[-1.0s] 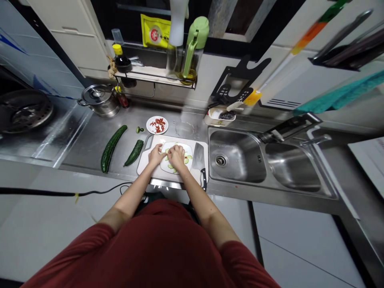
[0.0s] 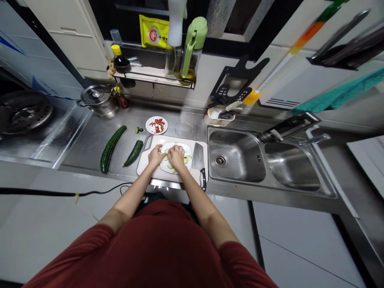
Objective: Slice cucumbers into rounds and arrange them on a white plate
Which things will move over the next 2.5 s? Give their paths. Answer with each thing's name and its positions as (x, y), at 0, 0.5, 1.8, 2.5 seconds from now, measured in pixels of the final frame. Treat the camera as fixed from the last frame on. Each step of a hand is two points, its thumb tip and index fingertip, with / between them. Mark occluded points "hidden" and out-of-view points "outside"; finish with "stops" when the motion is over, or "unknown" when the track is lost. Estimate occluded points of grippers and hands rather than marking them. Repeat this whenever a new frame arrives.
left hand: (165, 154)/(162, 146) (163, 153)/(161, 147) (163, 167)/(161, 160) (161, 165)/(157, 158)
right hand: (169, 153)/(169, 154) (171, 152)/(171, 152) (187, 172)/(189, 166) (188, 170)/(192, 164)

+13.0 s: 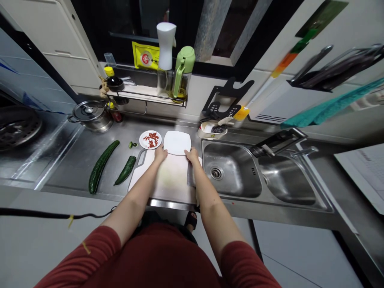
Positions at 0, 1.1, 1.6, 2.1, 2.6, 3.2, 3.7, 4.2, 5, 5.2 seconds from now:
short cut cucumber: (126, 170) (126, 170) (126, 170) (126, 167) (128, 167) (149, 172) (155, 176) stops
cleaver with black handle: (191, 178) (191, 178) (191, 178) (194, 179) (194, 179) (195, 181) (186, 176) (177, 177) (171, 176) (171, 177)
left hand: (166, 151)/(167, 146) (166, 150)/(163, 143) (148, 154)/(146, 150) (134, 164)/(126, 158) (133, 168)/(127, 161) (153, 176)/(155, 165) (158, 181)/(162, 171) (164, 180)/(163, 170) (165, 177)/(167, 174) (165, 177)/(167, 174)
right hand: (185, 150)/(188, 149) (186, 150)/(190, 149) (195, 168)/(196, 168) (194, 188)/(199, 183) (195, 188)/(200, 181) (197, 190)/(198, 188) (186, 184)/(187, 182) (180, 185)/(181, 184) (176, 187)/(177, 186) (176, 187)/(176, 186)

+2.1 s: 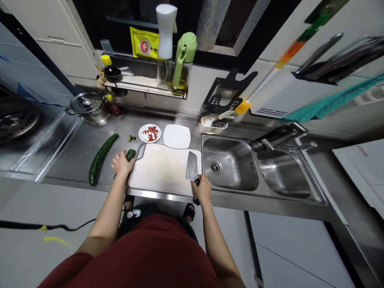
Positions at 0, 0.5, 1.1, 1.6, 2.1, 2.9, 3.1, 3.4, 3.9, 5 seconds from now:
short cut cucumber: (126, 160) (127, 160) (148, 165) (155, 169) stops
cleaver with black handle: (193, 172) (193, 172) (194, 174) (185, 169) (176, 169) (170, 168) (170, 168) (171, 171) (172, 174) (169, 170)
left hand: (134, 158)/(125, 152) (133, 161)/(127, 154) (153, 169)/(155, 158) (158, 174)/(162, 164) (163, 173)/(163, 163) (164, 170)/(167, 167) stops
right hand: (193, 181)/(198, 176) (194, 181)/(199, 175) (196, 183)/(197, 181) (185, 177)/(186, 175) (180, 178)/(180, 177) (175, 180)/(176, 179) (176, 180)/(176, 179) (177, 184)/(176, 182) (179, 186)/(177, 184) (175, 180)/(174, 179)

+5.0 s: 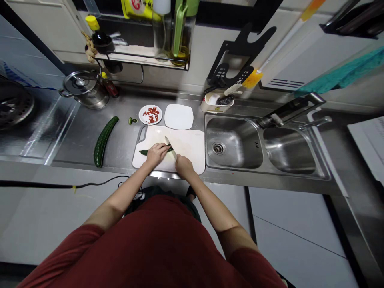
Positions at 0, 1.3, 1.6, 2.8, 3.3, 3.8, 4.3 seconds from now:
right hand: (179, 160)/(177, 159) (179, 162)/(178, 161) (177, 159)/(176, 159) (175, 154)/(173, 152) (180, 165)/(178, 164) (176, 156)/(173, 154) (180, 166)/(179, 165)

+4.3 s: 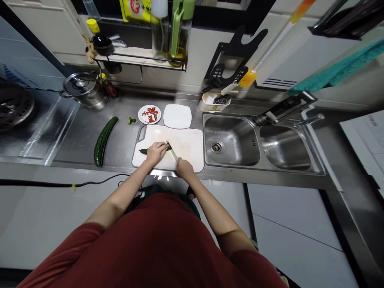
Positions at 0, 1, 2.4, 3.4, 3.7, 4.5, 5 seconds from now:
cleaver with black handle: (174, 154) (182, 153) (183, 153) (182, 148) (177, 149) (172, 148) (174, 153)
thin cucumber slice: hidden (177, 146) (125, 123) (129, 121) stops
left hand: (166, 149)/(169, 146) (162, 143)/(163, 140) (127, 123)/(126, 122) (161, 144)/(162, 143) (164, 148)/(167, 147) stops
right hand: (180, 164)/(179, 163) (190, 161)/(190, 152) (192, 162)/(192, 151) (184, 157)/(184, 159) (181, 157)/(182, 158) (178, 158)/(178, 158) (181, 164)/(180, 164)

